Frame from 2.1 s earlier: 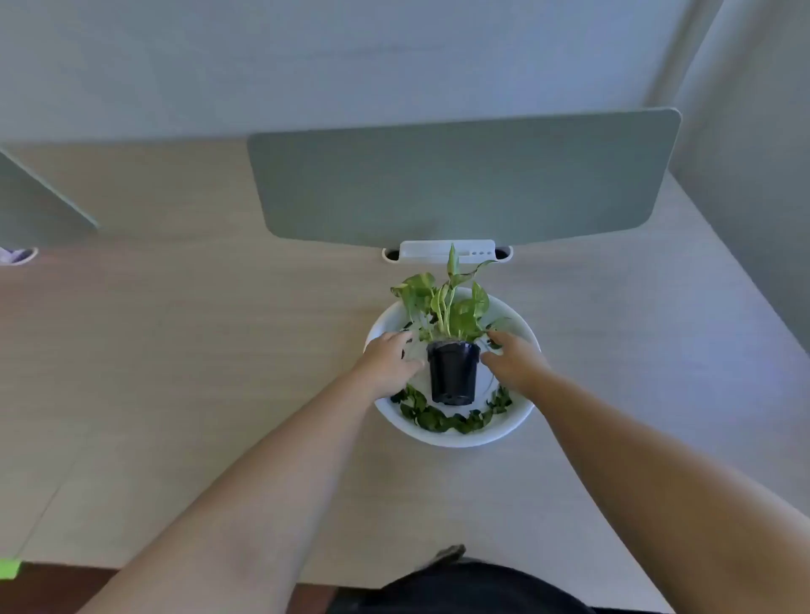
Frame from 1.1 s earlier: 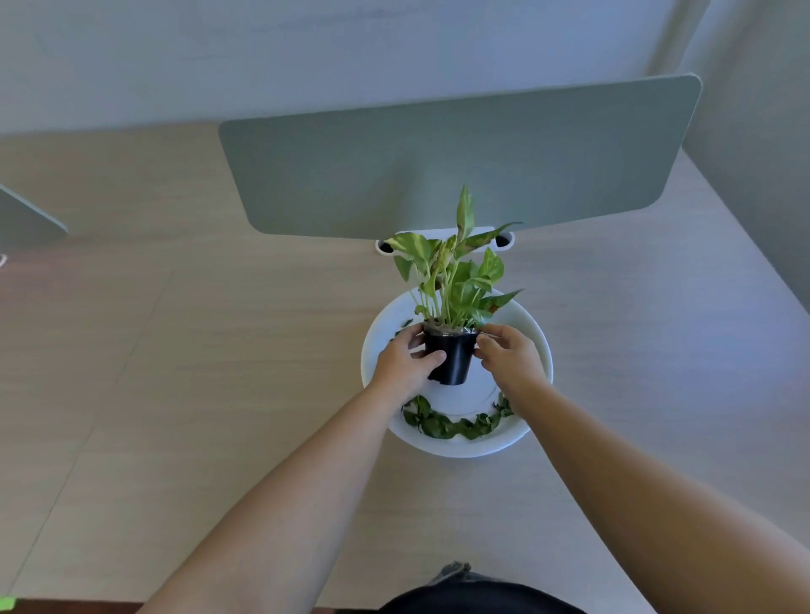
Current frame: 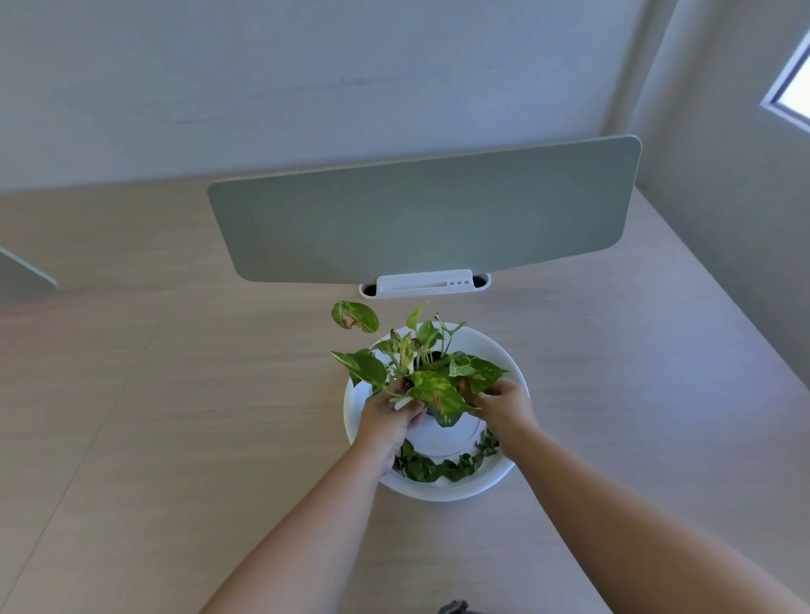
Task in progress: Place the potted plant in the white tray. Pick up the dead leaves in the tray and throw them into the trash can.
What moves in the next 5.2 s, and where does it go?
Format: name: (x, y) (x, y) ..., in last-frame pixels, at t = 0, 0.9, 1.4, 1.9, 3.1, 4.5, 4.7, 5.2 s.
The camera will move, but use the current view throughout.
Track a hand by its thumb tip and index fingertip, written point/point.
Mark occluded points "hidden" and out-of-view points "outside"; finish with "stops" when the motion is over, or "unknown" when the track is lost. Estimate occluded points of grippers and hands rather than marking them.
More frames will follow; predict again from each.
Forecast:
bunch of dark green leaves: hidden hidden hidden hidden (425, 462) (420, 456) (417, 451) (405, 436)
bunch of dark green leaves: hidden hidden hidden hidden (464, 456) (440, 456) (441, 454) (457, 432)
left hand: (425, 403)/(426, 383) (431, 399)/(416, 400) (424, 401)/(413, 403) (418, 402)/(407, 404) (353, 430)/(356, 411) (417, 447)/(416, 437) (402, 439)/(408, 433) (406, 427)/(403, 423)
right hand: (455, 387)/(459, 393) (478, 410)/(469, 405) (473, 402)/(466, 395) (473, 400)/(470, 388) (509, 417)/(505, 414) (437, 458)/(445, 436) (451, 451)/(442, 446) (459, 428)/(457, 423)

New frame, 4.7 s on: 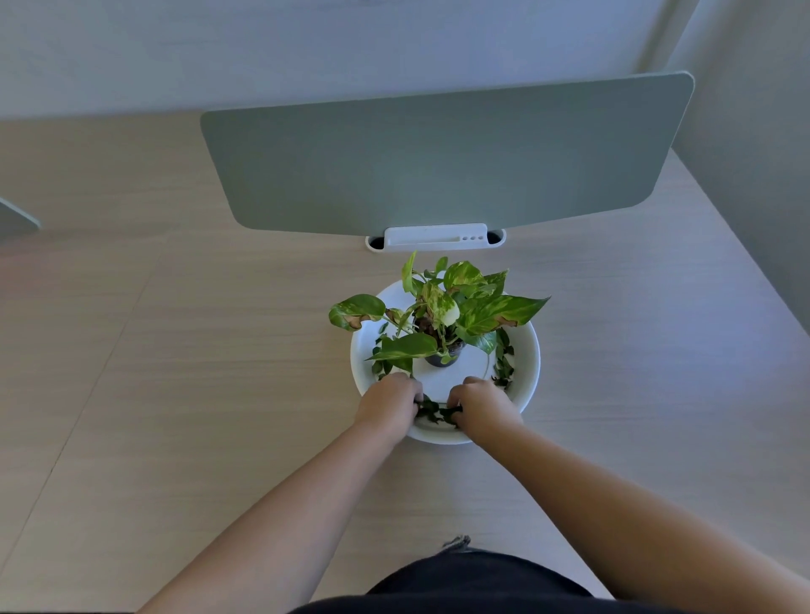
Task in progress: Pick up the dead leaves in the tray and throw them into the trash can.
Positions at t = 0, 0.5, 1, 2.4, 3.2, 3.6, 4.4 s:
bunch of dark green leaves: (427, 409) (417, 394) (586, 466) hidden hidden hidden hidden
bunch of dark green leaves: (451, 413) (469, 392) (647, 473) hidden hidden hidden hidden
left hand: (411, 397)/(416, 391) (417, 385)/(415, 381) (590, 461)/(588, 455) outside (597, 448)/(612, 443) (458, 406)/(462, 394) (412, 397)/(420, 384)
right hand: (461, 410)/(451, 404) (471, 387)/(470, 383) (647, 473)/(650, 467) outside (654, 449)/(645, 434) (536, 385)/(521, 379) (479, 403)/(448, 387)

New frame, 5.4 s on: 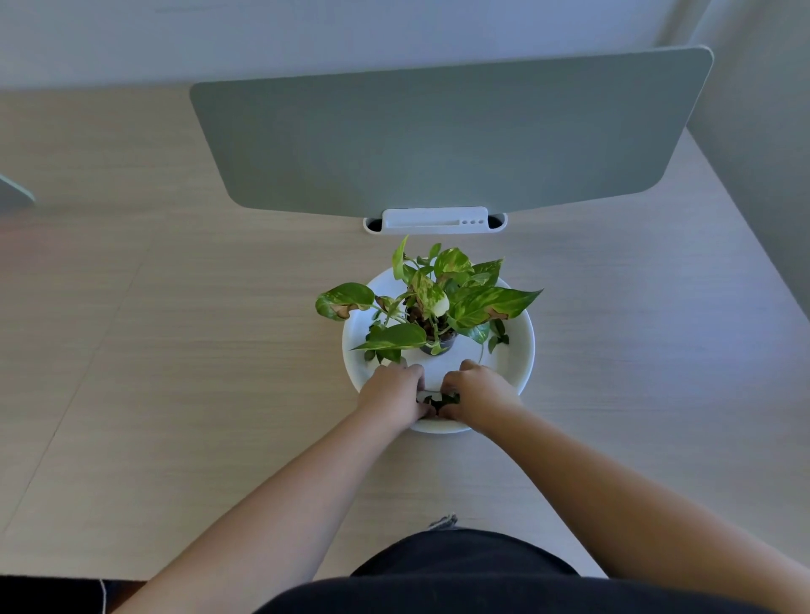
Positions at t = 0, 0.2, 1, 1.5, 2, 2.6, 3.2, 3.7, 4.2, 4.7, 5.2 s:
small clump of leaves: (428, 405) (428, 404) (420, 388) (509, 404) (699, 529) outside hidden hidden hidden hidden hidden
small clump of leaves: (448, 399) (448, 400) (464, 374) (551, 399) (746, 577) outside hidden hidden hidden hidden hidden
pinch of leaf scraps: hidden hidden (483, 391) (483, 391) (483, 391) (483, 391) (483, 391) (483, 391) (483, 391) (474, 399) (465, 387)
left hand: (429, 404)/(419, 386) (420, 403)/(419, 388) (420, 382)/(422, 382) (511, 401)/(505, 395) (702, 527)/(705, 519) outside outside (639, 481)/(657, 481) (465, 405)/(470, 398) (457, 409)/(419, 392) (417, 408)/(428, 405)
right hand: (440, 407)/(444, 388) (451, 401)/(447, 391) (462, 368)/(467, 366) (560, 392)/(566, 389) (773, 582)/(786, 586) outside outside (727, 513)/(714, 490) (551, 396)/(531, 387) (467, 398)/(478, 381) (482, 394)/(471, 387)

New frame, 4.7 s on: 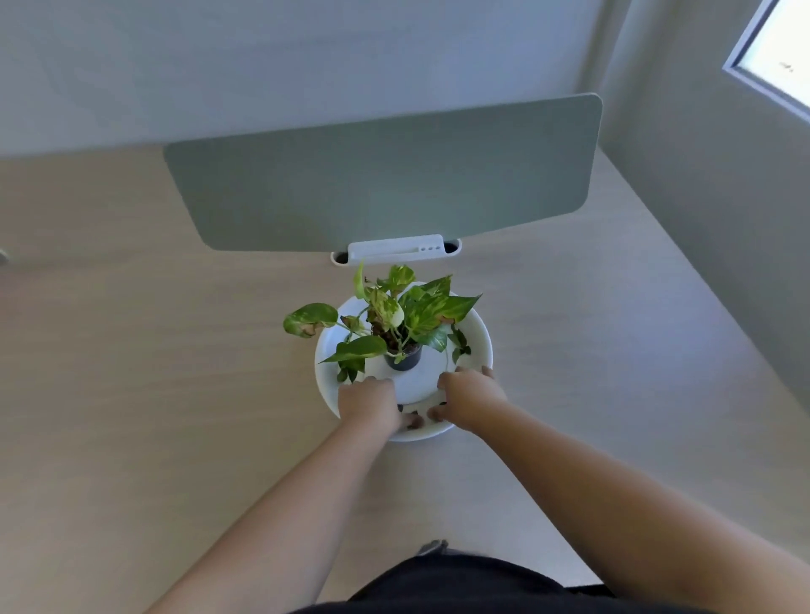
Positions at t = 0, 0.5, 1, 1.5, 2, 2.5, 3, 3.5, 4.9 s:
round white tray: (404, 362) (404, 362) (404, 362) (404, 362) (404, 362) (404, 362) (404, 362) (404, 362) (390, 339)
pinch of leaf scraps: (401, 419) (400, 416) (379, 405) (417, 398) (634, 477) outside hidden hidden hidden
pinch of leaf scraps: (442, 408) (433, 398) (439, 399) (479, 379) (646, 494) outside hidden hidden hidden
left hand: (425, 416)/(389, 405) (388, 421)/(400, 417) (366, 404)/(375, 405) (414, 402)/(413, 399) (620, 490)/(621, 481) outside outside (608, 483)/(626, 480) (387, 405)/(373, 398)
right hand: (433, 405)/(444, 389) (448, 401)/(439, 396) (445, 396)/(440, 397) (476, 381)/(483, 376) (648, 495)/(662, 494) outside outside (712, 529)/(700, 505) (440, 385)/(442, 383)

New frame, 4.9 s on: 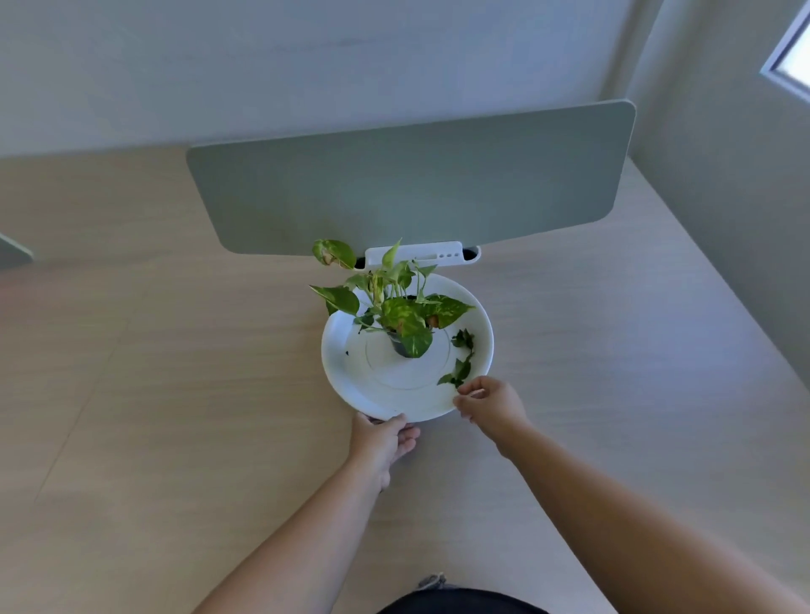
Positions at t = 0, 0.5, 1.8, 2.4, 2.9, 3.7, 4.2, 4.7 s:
bunch of leaf pieces: (456, 373) (456, 373) (396, 399) (399, 386) (544, 430) outside hidden hidden
bunch of leaf pieces: (463, 341) (463, 341) (426, 398) (439, 365) (570, 433) outside hidden hidden
left hand: (404, 417)/(390, 409) (340, 400)/(345, 389) (384, 391)/(387, 389) (398, 387)/(399, 384) (543, 439)/(542, 431) outside outside (706, 531)/(707, 527)
right hand: (459, 398)/(461, 396) (484, 374)/(489, 370) (425, 395)/(431, 379) (441, 366)/(437, 362) (570, 436)/(574, 430) outside outside (789, 583)/(770, 547)

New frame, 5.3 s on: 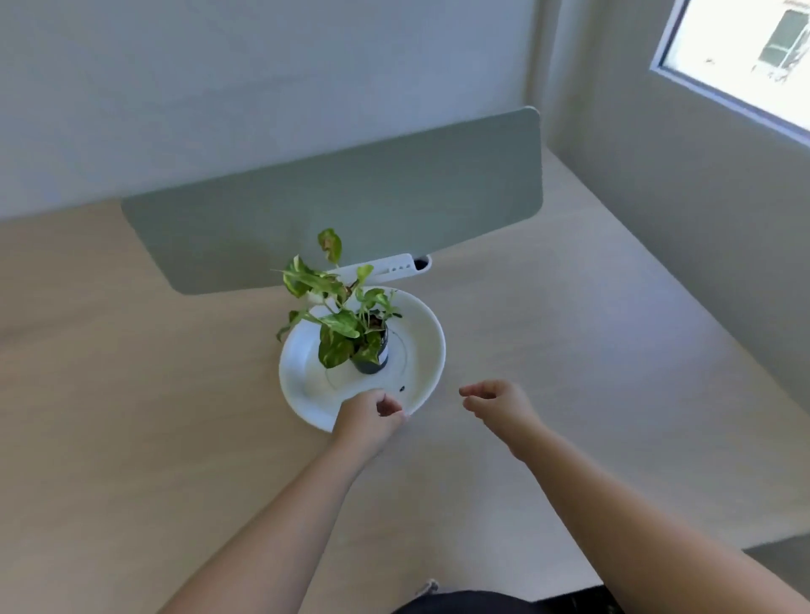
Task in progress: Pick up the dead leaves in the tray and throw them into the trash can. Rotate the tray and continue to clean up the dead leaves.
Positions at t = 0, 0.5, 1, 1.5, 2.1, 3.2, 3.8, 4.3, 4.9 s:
small green leaf: (357, 416) (357, 415) (354, 409) (432, 396) (727, 542) hidden hidden hidden hidden
tiny dark leaf fragment: (402, 389) (402, 389) (435, 380) (471, 371) (781, 573) hidden hidden hidden hidden
left hand: (406, 414)/(401, 415) (361, 411)/(344, 420) (357, 404)/(355, 410) (436, 396)/(432, 400) (716, 531)/(734, 544) (675, 501)/(699, 504) (456, 414)/(465, 412) (384, 417)/(406, 429) (351, 420)/(356, 426)
right hand: (468, 402)/(460, 394) (407, 380)/(409, 381) (411, 382)/(408, 394) (469, 373)/(470, 380) (786, 571)/(781, 574) (790, 563)/(768, 539) (539, 398)/(522, 393) (441, 375)/(443, 387) (415, 381)/(415, 382)

